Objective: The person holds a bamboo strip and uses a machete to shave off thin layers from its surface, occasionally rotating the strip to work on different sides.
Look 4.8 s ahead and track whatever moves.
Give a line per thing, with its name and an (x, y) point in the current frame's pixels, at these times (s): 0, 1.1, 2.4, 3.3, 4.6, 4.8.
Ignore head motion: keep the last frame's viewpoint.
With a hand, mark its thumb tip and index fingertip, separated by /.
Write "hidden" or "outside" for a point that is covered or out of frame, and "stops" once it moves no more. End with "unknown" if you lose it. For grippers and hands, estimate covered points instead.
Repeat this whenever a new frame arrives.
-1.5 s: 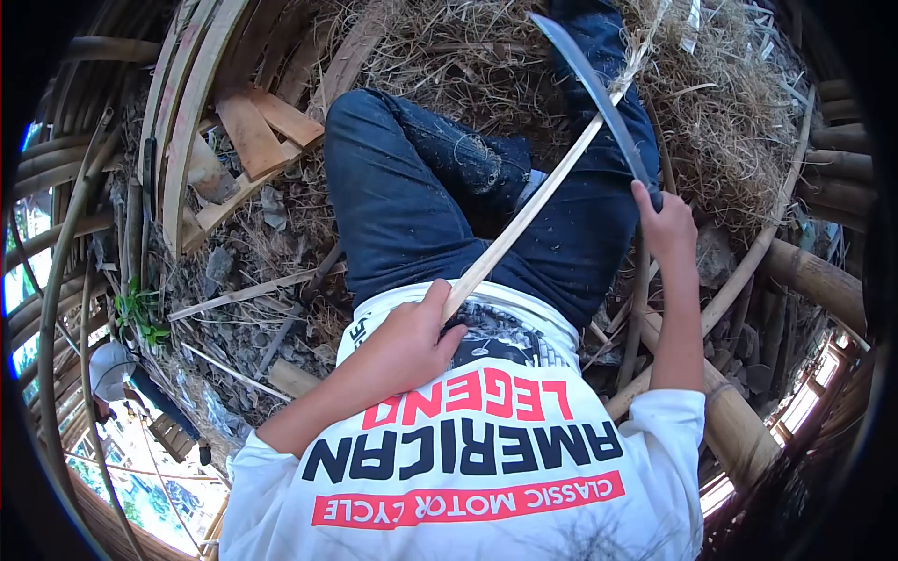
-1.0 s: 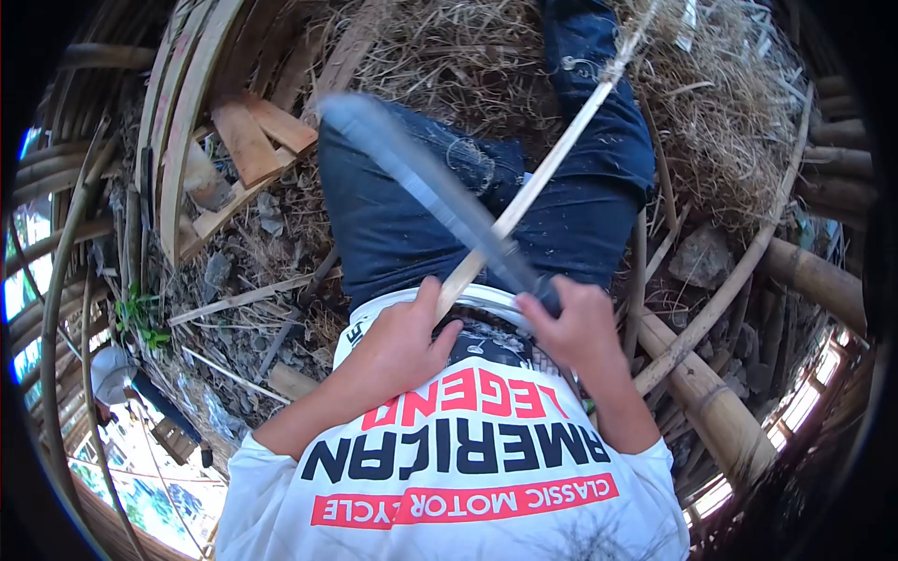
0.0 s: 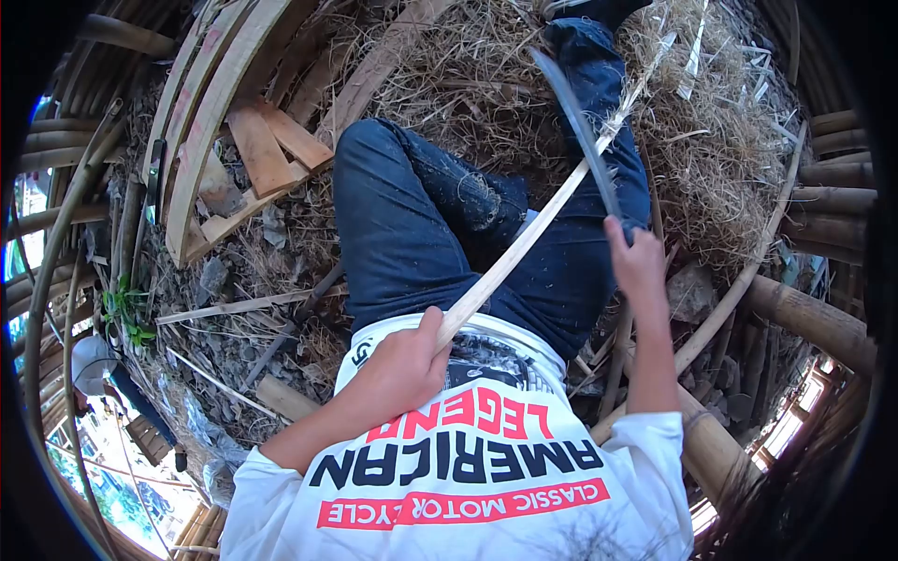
machete with black handle: (588, 143) (429, 257) (424, 266) (589, 147) (544, 162) (480, 199)
long pale bamboo strip: (567, 191) (558, 185) (550, 199) (559, 187) (559, 167) (550, 167)
left hand: (448, 343)/(434, 332) (454, 331)/(433, 315) (452, 336)/(434, 322) (439, 341)/(420, 323) (443, 314)/(423, 280) (438, 321)/(423, 277)
right hand: (608, 214)/(621, 242) (499, 324)/(541, 321) (500, 329)/(540, 324) (592, 226)/(613, 245) (564, 266)/(568, 276) (538, 297)/(548, 297)

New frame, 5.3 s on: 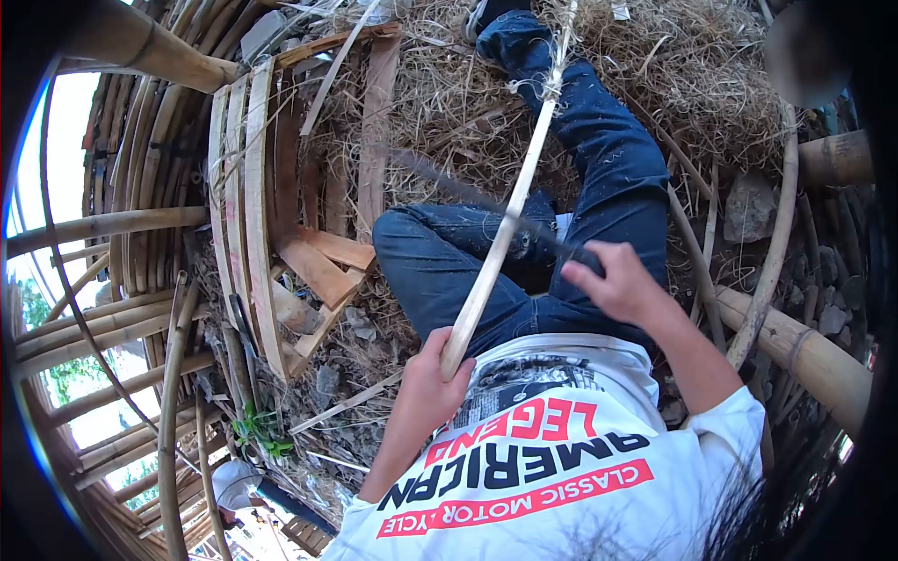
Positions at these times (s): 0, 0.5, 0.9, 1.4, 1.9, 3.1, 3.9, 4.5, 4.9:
machete with black handle: (498, 210) (510, 167) (472, 202) (504, 142) (507, 161) (507, 176) (475, 282) (485, 154) (444, 235)
left hand: (475, 360)/(456, 332) (474, 360)/(459, 331) (483, 356)/(475, 322) (489, 366)/(485, 328) (479, 365)/(477, 326) (492, 363)/(494, 327) (485, 374)/(486, 337) (466, 393)/(480, 353) (486, 386)/(495, 350)
right hand: (566, 267)/(583, 272) (573, 243)/(586, 250) (561, 268)/(578, 269) (568, 227)/(583, 237) (574, 241)/(588, 248) (551, 244)/(574, 249) (528, 315)/(554, 294) (572, 214)/(595, 198) (549, 263)/(575, 236)

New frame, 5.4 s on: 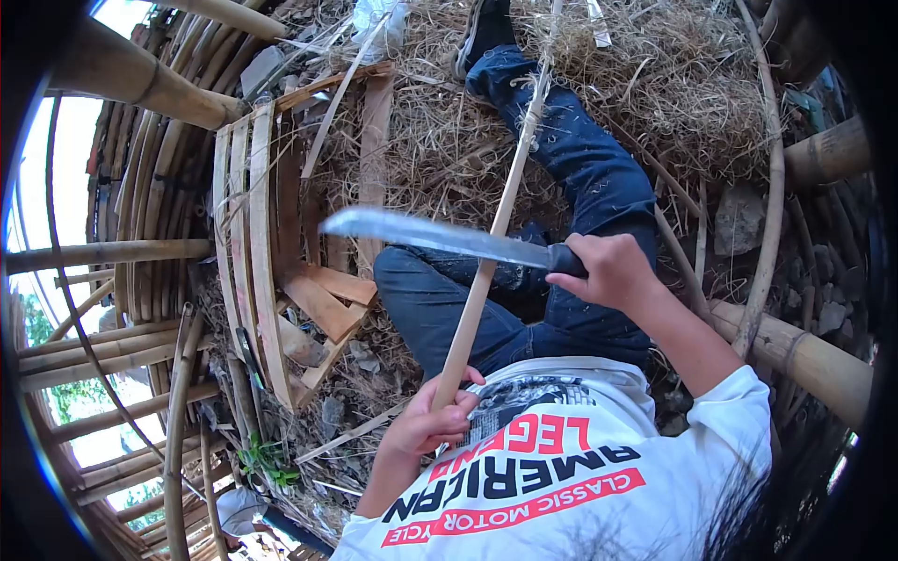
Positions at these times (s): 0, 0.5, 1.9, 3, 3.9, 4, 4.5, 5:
machete with black handle: (456, 240) (461, 219) (483, 343) (518, 245) (425, 258) (427, 257) (430, 244) (403, 289)
long pale bamboo strip: (504, 213) (510, 208) (462, 332) (487, 219) (470, 219) (473, 213) (482, 213) (496, 214)
left hand: (462, 411)/(479, 376) (489, 419)/(489, 378) (413, 450)/(420, 408) (453, 369)/(462, 376) (434, 361)/(449, 395) (436, 358)/(448, 393) (439, 358)/(451, 395) (459, 364)/(465, 400)
right hand: (552, 267)/(584, 249) (548, 262)/(576, 239) (513, 404)/(532, 385) (546, 312)/(566, 309) (527, 353)/(545, 318) (529, 349)/(548, 315) (531, 342)/(555, 316) (522, 355)/(550, 330)

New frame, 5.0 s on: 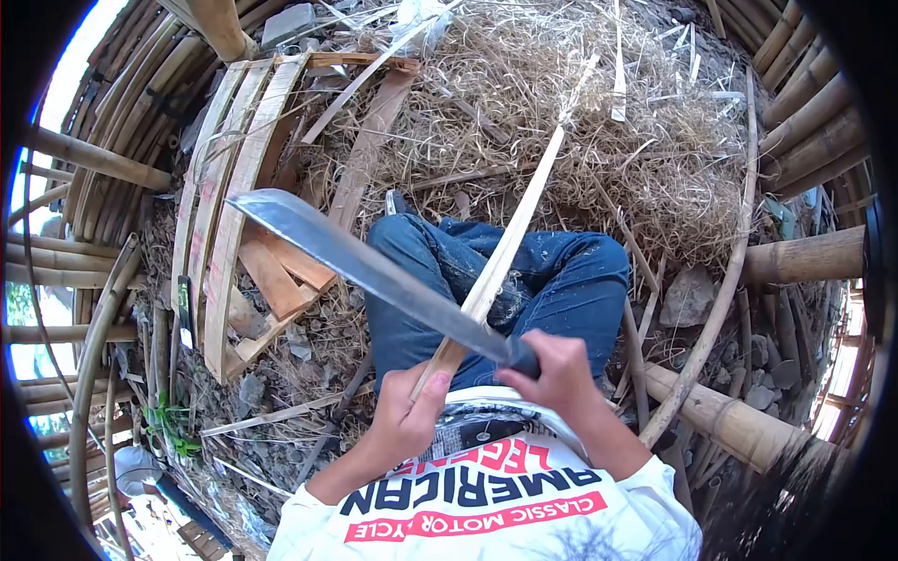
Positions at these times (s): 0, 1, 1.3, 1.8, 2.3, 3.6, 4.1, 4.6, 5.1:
machete with black handle: (390, 280) (421, 265) (547, 186) (393, 284) (434, 241) (401, 282) (420, 296) (414, 300) (408, 294)
long pale bamboo strip: (514, 234) (513, 235) (517, 237) (524, 199) (535, 209) (522, 228) (525, 239) (517, 241) (518, 233)
left hand: (445, 365)/(439, 402) (439, 366)/(442, 386) (433, 388)/(435, 416) (414, 350)/(422, 388) (425, 353)/(423, 394) (439, 376)/(439, 398) (455, 385)/(442, 391) (446, 381)/(431, 384) (445, 383)/(430, 388)
right hand: (493, 369)/(523, 352) (511, 331)/(545, 323) (573, 265)/(589, 275) (486, 365)/(510, 343) (504, 328)/(524, 332) (487, 361)/(507, 358) (508, 359)/(537, 359) (503, 350)/(536, 341) (491, 348)/(524, 341)

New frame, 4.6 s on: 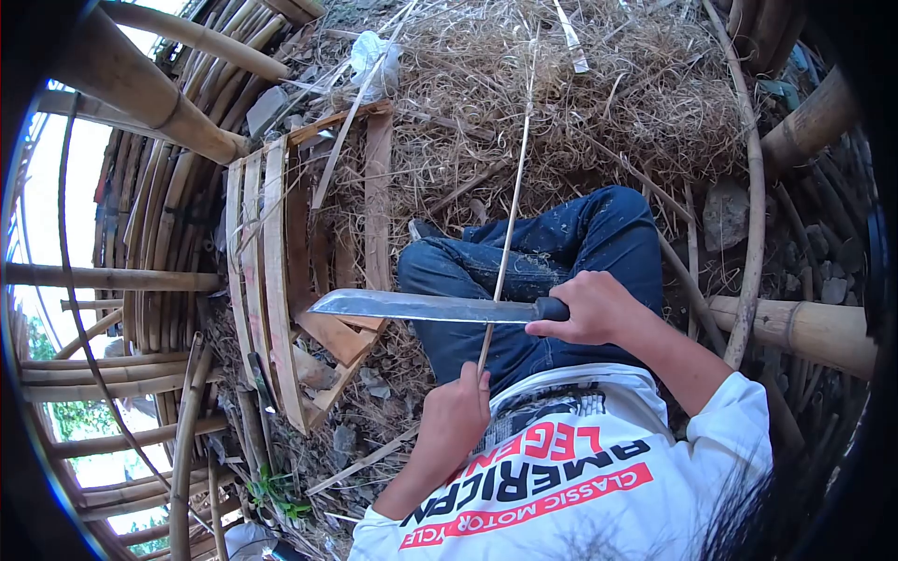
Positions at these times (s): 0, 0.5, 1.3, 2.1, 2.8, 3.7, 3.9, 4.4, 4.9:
machete with black handle: (438, 309) (434, 305) (513, 148) (480, 191) (461, 198) (497, 166) (499, 169) stops
long pale bamboo strip: (511, 224) (511, 216) (510, 224) (508, 212) (506, 196) (507, 195) (500, 200) (501, 213) (502, 207)
left hand: (486, 373)/(476, 380) (489, 376)/(478, 384) (482, 407)/(475, 412) (478, 402)/(473, 408) (469, 401)/(464, 410) (482, 379)/(462, 383) (480, 380)/(459, 388) (488, 383)/(468, 379) unknown
right hand: (530, 328)/(568, 311) (519, 330)/(558, 315) (557, 190)/(584, 201) (539, 225)/(573, 230) (528, 219)/(560, 220) (541, 214)/(564, 200) (544, 218)/(565, 203) (546, 224)/(564, 210) unknown

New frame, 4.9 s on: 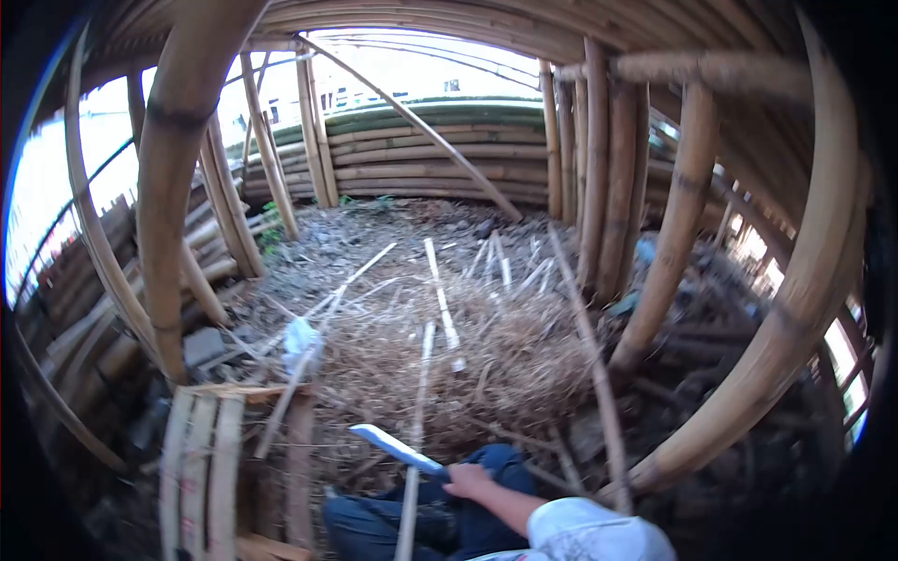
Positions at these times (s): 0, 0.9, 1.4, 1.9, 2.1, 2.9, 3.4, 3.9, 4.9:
machete with black handle: (401, 451) (400, 449) (386, 536) (394, 502) (377, 539) (402, 521) (412, 481) (384, 514) (391, 508)
long pale bamboo strip: (407, 471) (408, 463) (416, 460) (420, 467) (422, 472) (427, 486) (422, 499) (409, 481) (411, 475)

